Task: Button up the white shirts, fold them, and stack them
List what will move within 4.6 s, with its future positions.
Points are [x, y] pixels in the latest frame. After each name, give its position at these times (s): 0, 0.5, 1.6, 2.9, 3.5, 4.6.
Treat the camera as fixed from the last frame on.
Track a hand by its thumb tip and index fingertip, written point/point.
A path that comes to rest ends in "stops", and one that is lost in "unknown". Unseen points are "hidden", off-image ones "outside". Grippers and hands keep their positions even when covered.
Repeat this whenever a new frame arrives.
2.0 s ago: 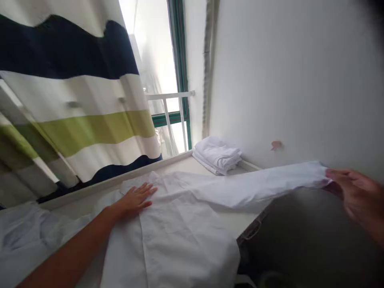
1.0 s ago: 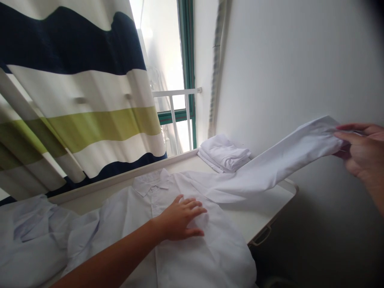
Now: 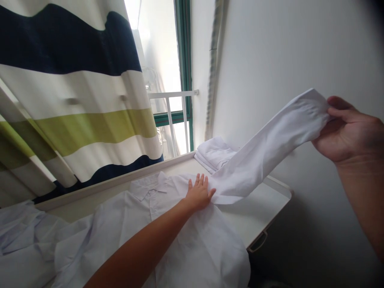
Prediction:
white long-sleeved shirt: [174, 236] [168, 237] [141, 259] [165, 238] [170, 231] [171, 236]
left hand: [217, 190]/[209, 178] [215, 189]/[205, 180] [26, 256]/[42, 247] [191, 179]/[185, 180] [198, 169]/[196, 176] [163, 201]/[165, 190]
right hand: [323, 114]/[333, 101] [286, 83]/[282, 63] [89, 238]/[85, 227] [213, 206]/[214, 208] [217, 200]/[213, 200] [214, 197]/[207, 187]

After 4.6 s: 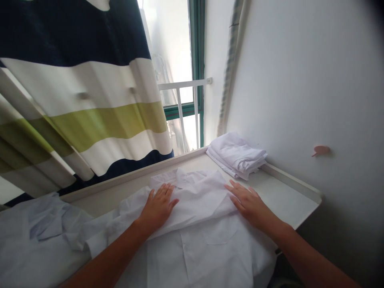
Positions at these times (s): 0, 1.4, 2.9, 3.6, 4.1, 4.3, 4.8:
white long-sleeved shirt: [186, 236] [180, 245] [183, 242] stops
left hand: [177, 200]/[178, 188] [123, 218]/[118, 223] outside outside unknown
right hand: [231, 198]/[223, 187] [196, 215]/[193, 196] [174, 219]/[169, 193] [161, 235]/[156, 218] [162, 244]/[152, 223] unknown

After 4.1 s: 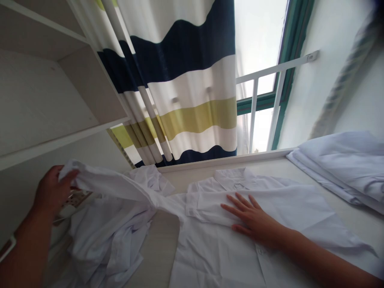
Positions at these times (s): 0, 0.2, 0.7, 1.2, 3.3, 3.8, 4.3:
white long-sleeved shirt: [249, 236] [249, 236] [248, 236] [248, 237] [246, 243] [261, 257] [270, 252]

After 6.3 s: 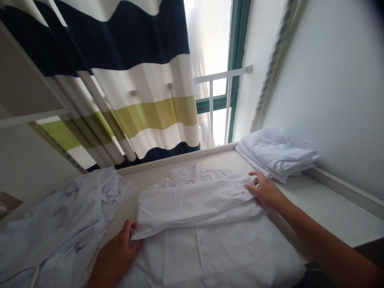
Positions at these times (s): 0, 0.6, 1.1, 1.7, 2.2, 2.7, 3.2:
white long-sleeved shirt: [198, 232] [199, 229] [199, 228] [199, 225] [198, 226] [198, 223] [197, 220]
left hand: [138, 237]/[135, 230] [147, 197]/[145, 198] [146, 192]/[143, 200] [166, 215]/[168, 197] [166, 213]/[168, 197] [167, 205]/[169, 189] [171, 176]/[168, 176]
right hand: [246, 183]/[249, 175] [245, 215]/[238, 207] [247, 207]/[237, 202] [230, 199]/[228, 182] [224, 197]/[222, 180] [217, 196]/[215, 179] [209, 169]/[209, 165]

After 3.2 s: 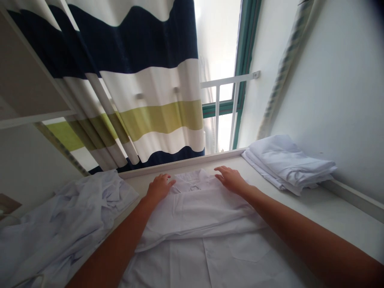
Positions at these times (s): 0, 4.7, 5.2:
white long-sleeved shirt: [202, 234] hidden outside

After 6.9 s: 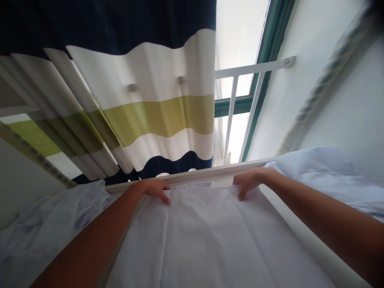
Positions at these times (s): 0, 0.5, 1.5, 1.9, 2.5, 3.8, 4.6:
white long-sleeved shirt: [210, 240] [208, 239] [207, 237] [207, 244] [210, 250] [212, 258] hidden
left hand: [169, 203]/[166, 197] [173, 195]/[181, 193] [184, 187]/[182, 187] [163, 194]/[156, 196] [177, 234]/[179, 211] [136, 216]/[132, 224] unknown
right hand: [242, 202]/[240, 194] [219, 187]/[215, 187] [214, 181]/[216, 179] [231, 180]/[240, 184] [234, 221]/[234, 195] [161, 265]/[166, 228] [159, 282]/[173, 230]

